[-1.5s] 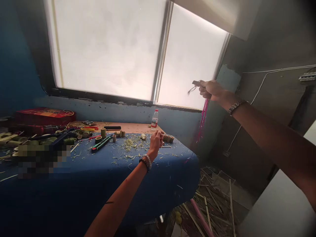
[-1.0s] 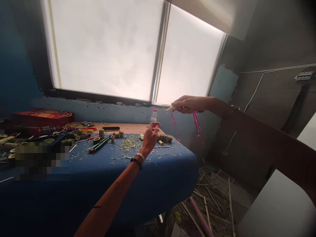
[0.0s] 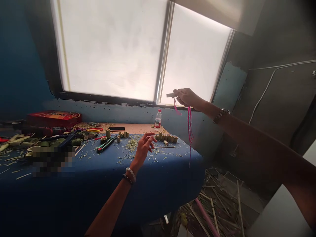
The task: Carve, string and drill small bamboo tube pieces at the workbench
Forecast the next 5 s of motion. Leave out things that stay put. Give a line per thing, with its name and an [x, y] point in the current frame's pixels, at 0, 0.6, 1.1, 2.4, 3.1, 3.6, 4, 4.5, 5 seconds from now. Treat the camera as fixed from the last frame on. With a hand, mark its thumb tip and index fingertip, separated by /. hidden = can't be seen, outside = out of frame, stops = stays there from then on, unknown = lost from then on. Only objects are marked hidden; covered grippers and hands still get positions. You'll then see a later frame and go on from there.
small bamboo tube piece: [171, 95] [148, 107] [150, 136] [150, 151] stops
pink string: [190, 122] [166, 133] [161, 153] [162, 158] stops
left hand: [155, 136]/[156, 135] [148, 143]/[151, 141] [139, 142]/[140, 141] [131, 148]/[130, 150] [119, 141]/[119, 143] unknown
right hand: [171, 92]/[176, 100] [151, 101]/[154, 108] [150, 133]/[151, 137] [131, 148]/[132, 150] [132, 149]/[133, 151] [135, 147]/[136, 148] [134, 146]/[134, 149] [140, 141]/[141, 145] [139, 143]/[139, 147]

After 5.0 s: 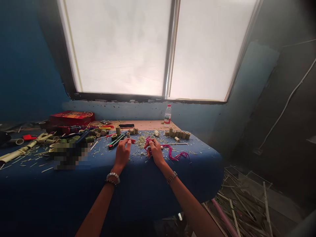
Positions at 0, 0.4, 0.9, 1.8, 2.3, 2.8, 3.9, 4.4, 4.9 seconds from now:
small bamboo tube piece: [161, 147] [161, 147] [161, 147] [161, 147] [161, 147] [161, 147] [152, 148] [157, 133] [159, 139]
pink string: [172, 155] [172, 155] [172, 155] [172, 156] [172, 156] [168, 152] [146, 137] [167, 143] [181, 150]
left hand: [131, 141]/[136, 143] [138, 141]/[138, 144] [135, 140]/[132, 140] [139, 143]/[134, 141] [138, 142]/[133, 140] [130, 139]/[129, 139] [141, 125]/[138, 123] [123, 126]/[119, 124] [124, 130]/[126, 129]
right hand: [148, 139]/[148, 144] [142, 144]/[142, 148] [138, 146]/[139, 150] [138, 149]/[138, 146] [141, 144]/[142, 146] [173, 164]/[177, 165] [153, 148]/[151, 146] [159, 125]/[159, 130] [161, 135]/[163, 141]

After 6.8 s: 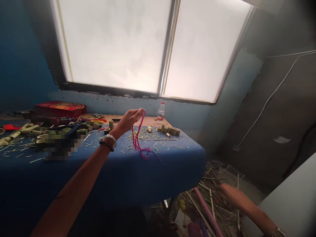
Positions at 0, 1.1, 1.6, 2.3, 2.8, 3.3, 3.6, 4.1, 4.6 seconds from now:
small bamboo tube piece: [142, 111] [139, 105] [153, 112] [135, 103] [142, 102] [145, 103] [146, 106] [142, 106] [128, 102]
pink string: [139, 140] [147, 135] [156, 136] [152, 139] [148, 131] [153, 132] [151, 133] [148, 134] [144, 132]
left hand: [145, 108]/[136, 118] [146, 108]/[133, 112] [157, 117]/[141, 119] [139, 104]/[128, 112] [144, 103]/[131, 110] [147, 105]/[133, 111] [148, 108]/[134, 114] [145, 109]/[131, 115] [131, 103]/[120, 111]
right hand: [215, 190]/[217, 195] [214, 204]/[216, 202] [151, 148]/[156, 148] [171, 169]/[170, 179] [171, 169]/[169, 165] [156, 155]/[160, 153] [154, 152]/[154, 151] [150, 154]/[149, 154] [158, 160]/[152, 161]

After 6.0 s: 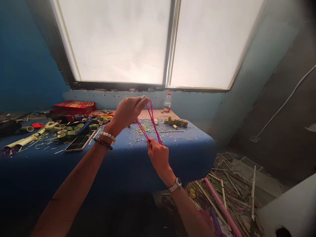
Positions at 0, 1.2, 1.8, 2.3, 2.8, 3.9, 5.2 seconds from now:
small bamboo tube piece: [144, 98] [145, 127] [143, 127] [138, 136] [138, 136] [140, 133] [128, 125]
pink string: [154, 122] [159, 142] [164, 145] [155, 146] [147, 151] [148, 144] [142, 127]
left hand: [147, 99]/[136, 108] [154, 133]/[142, 131] [143, 125]/[141, 131] [140, 139]/[142, 138] [139, 135]/[143, 130] [145, 136]/[144, 132] [132, 127]/[131, 130]
right hand: [147, 140]/[147, 142] [146, 130]/[147, 121] [148, 126]/[147, 132] [145, 132]/[146, 137] [149, 144]/[156, 155] [146, 132]/[145, 135] [163, 117]/[165, 115]

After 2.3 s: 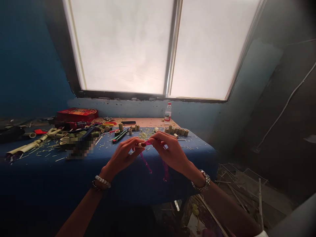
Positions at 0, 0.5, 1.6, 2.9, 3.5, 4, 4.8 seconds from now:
small bamboo tube piece: [142, 145] [142, 145] [144, 142] [131, 134] [134, 135] [142, 136] [137, 137]
pink string: [158, 155] [151, 160] [151, 153] [145, 135] [142, 142] [148, 148] [144, 140]
left hand: [144, 148]/[145, 146] [143, 144]/[147, 139] [149, 145]/[148, 140] [135, 136]/[134, 138] [139, 138]/[135, 140] [141, 141]/[139, 141] [128, 140]/[125, 144]
right hand: [149, 141]/[149, 146] [154, 153]/[160, 164] [149, 141]/[148, 144] [166, 127]/[168, 125] [160, 132]/[161, 131] [142, 130]/[140, 136] [152, 137]/[153, 142]

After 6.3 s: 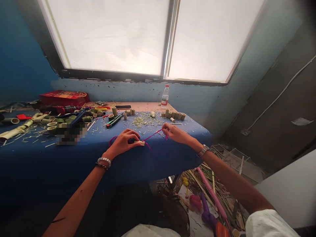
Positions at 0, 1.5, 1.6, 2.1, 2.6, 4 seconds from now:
small bamboo tube piece: [141, 144] [135, 114] [135, 108] [161, 105] [173, 105] [164, 123]
pink string: [152, 136] [143, 131] [146, 129] [141, 114] [172, 131] [138, 127]
left hand: [141, 144]/[140, 143] [136, 116]/[131, 113] [135, 118]/[131, 117] [109, 122]/[110, 128] [93, 134]/[90, 126] [116, 126]/[116, 130]
right hand: [162, 130]/[163, 132] [131, 116]/[134, 121] [133, 111]/[134, 118] [158, 104]/[161, 115] [175, 107]/[171, 119] [164, 122]/[159, 132]

